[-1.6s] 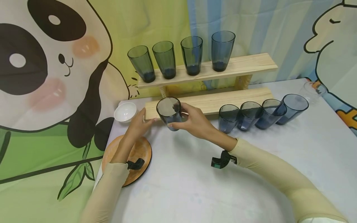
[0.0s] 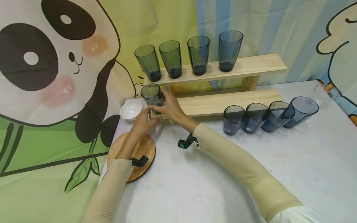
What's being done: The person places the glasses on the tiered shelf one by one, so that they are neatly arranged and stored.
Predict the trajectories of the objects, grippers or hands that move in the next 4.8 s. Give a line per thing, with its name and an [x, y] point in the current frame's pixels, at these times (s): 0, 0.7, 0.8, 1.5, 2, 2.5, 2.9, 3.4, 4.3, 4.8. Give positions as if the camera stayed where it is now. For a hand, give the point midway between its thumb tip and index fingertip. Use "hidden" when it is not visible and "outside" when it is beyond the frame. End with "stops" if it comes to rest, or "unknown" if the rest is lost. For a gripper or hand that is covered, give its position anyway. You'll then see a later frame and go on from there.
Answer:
smoky blue glass: [301, 111] [301, 111] [301, 111] [301, 111] [301, 111] [301, 111] [301, 111] [301, 111] [327, 95] [281, 73]
right hand: [152, 97] [164, 100] [166, 100] [234, 80] [305, 82] [310, 103] [297, 112] [295, 113] [323, 94] [277, 76]

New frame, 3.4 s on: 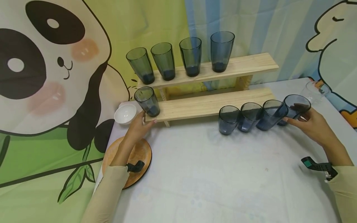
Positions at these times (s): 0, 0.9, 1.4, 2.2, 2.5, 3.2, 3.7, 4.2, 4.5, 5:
smoky blue glass: [294, 109] [318, 93] [273, 72] [197, 92] [181, 98] [169, 96] stops
right hand: [289, 111] [315, 92] [269, 75] [195, 94] [179, 100] [167, 97] [166, 97] [171, 93] [185, 87] [258, 85]

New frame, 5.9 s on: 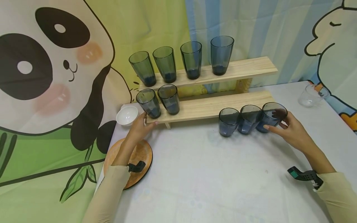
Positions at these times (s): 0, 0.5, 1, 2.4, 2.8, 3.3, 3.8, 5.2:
tall smoky blue glass: [271, 117] [273, 118] [287, 101] [260, 50] stops
right hand: [270, 119] [271, 120] [284, 102] [257, 52] [258, 51] [271, 55] [259, 97] [254, 116]

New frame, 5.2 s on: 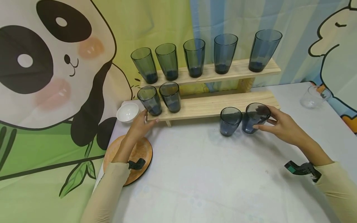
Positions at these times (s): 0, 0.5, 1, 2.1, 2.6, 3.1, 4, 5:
smoky blue glass: [255, 118] [263, 98] [234, 83] [196, 94] stops
right hand: [256, 116] [264, 97] [234, 82] [197, 92] [196, 91] [206, 91] [235, 120] [229, 123]

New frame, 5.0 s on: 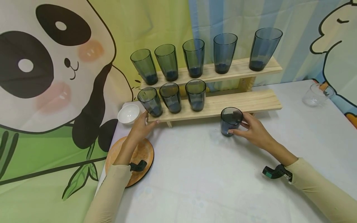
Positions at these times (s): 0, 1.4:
smoky blue glass: [231, 121] [232, 97]
right hand: [230, 123] [231, 98]

